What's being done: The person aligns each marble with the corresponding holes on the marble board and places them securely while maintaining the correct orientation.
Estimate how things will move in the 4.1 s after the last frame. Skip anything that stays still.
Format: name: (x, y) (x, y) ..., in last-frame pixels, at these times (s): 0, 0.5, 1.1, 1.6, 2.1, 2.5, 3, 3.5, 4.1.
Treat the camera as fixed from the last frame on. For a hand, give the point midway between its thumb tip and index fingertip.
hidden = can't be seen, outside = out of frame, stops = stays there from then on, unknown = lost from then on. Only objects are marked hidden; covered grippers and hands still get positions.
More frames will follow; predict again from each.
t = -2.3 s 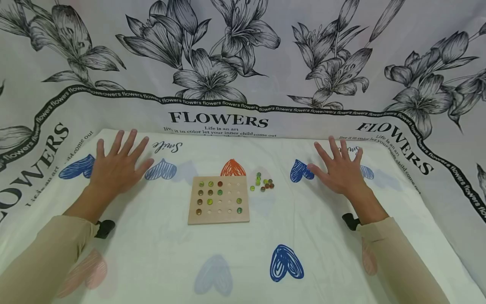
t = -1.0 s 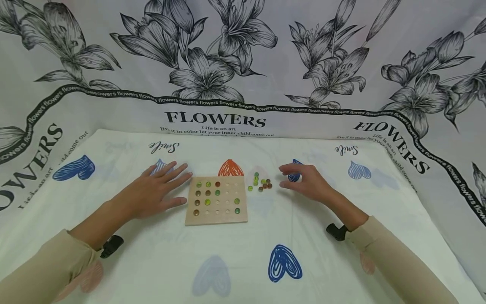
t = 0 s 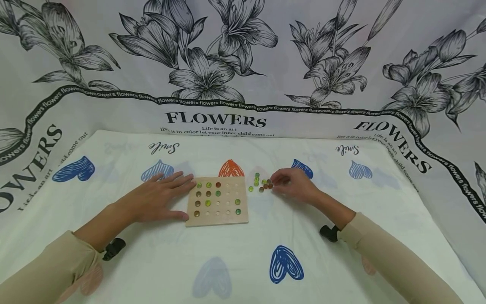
dark brown marble: (270, 186) (270, 186) (268, 185) (253, 181) (241, 188) (237, 191) stops
right hand: (267, 187) (265, 187) (262, 186) (247, 183) (236, 190) (232, 193) (234, 188) (257, 177) (261, 181)

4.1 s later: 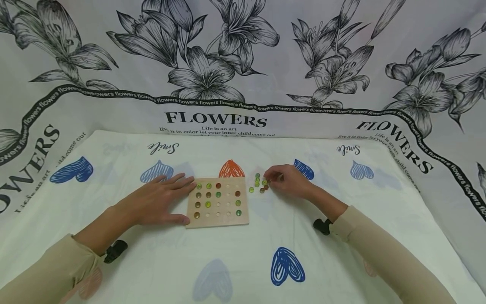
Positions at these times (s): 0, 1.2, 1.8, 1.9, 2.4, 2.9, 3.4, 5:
amber marble: (267, 182) (253, 176) (237, 181) (237, 181) stops
right hand: (262, 182) (248, 177) (233, 183) (231, 184) (233, 182) (252, 174) (253, 175) (244, 173)

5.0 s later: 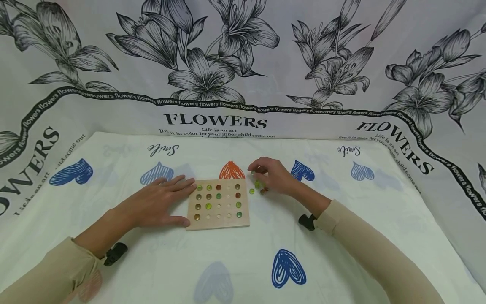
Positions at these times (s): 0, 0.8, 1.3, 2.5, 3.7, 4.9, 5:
green marble: (251, 173) (229, 182) (227, 184) stops
yellow-green marble: (264, 183) (264, 183) (264, 183) (264, 183) (262, 181) (233, 190) (231, 191)
right hand: (244, 174) (223, 184) (222, 185) (255, 177) (257, 181) (227, 192) (225, 193)

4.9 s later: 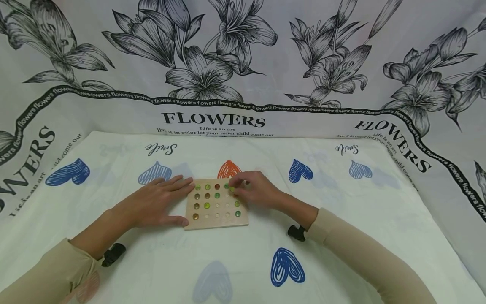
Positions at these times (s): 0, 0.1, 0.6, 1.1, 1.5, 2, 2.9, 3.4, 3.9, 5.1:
red marble: (265, 188) (265, 188) (265, 188) (265, 188) (265, 188) (265, 188) (264, 187) (259, 185) (245, 190) (227, 203)
right hand: (225, 191) (224, 192) (221, 194) (221, 194) (238, 179) (256, 181) (258, 188) (253, 185) (239, 191) (221, 204)

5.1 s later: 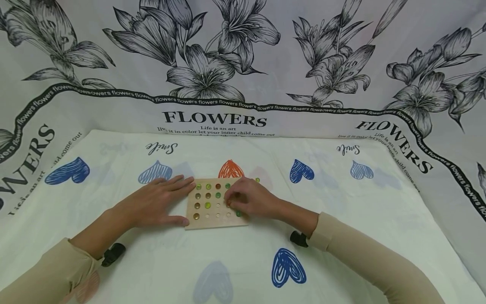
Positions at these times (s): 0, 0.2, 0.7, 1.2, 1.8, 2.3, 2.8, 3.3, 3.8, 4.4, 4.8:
yellow-green marble: (257, 180) (257, 180) (257, 180) (257, 180) (257, 180) (257, 181) (252, 182) (239, 196) (230, 210) (228, 214) (228, 214)
right hand: (222, 204) (221, 204) (234, 191) (252, 179) (251, 181) (250, 181) (245, 182) (232, 197) (223, 211) (221, 216) (226, 209)

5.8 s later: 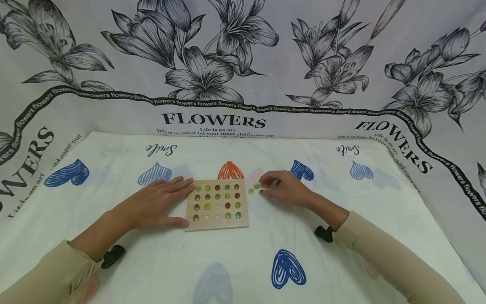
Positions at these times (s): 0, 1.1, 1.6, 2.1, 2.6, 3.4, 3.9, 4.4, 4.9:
olive-brown marble: (261, 192) (259, 190) (248, 192) (232, 202) (221, 212) (217, 216) stops
right hand: (255, 190) (252, 192) (242, 194) (226, 202) (214, 213) (210, 216) (226, 195) (245, 182) (248, 186)

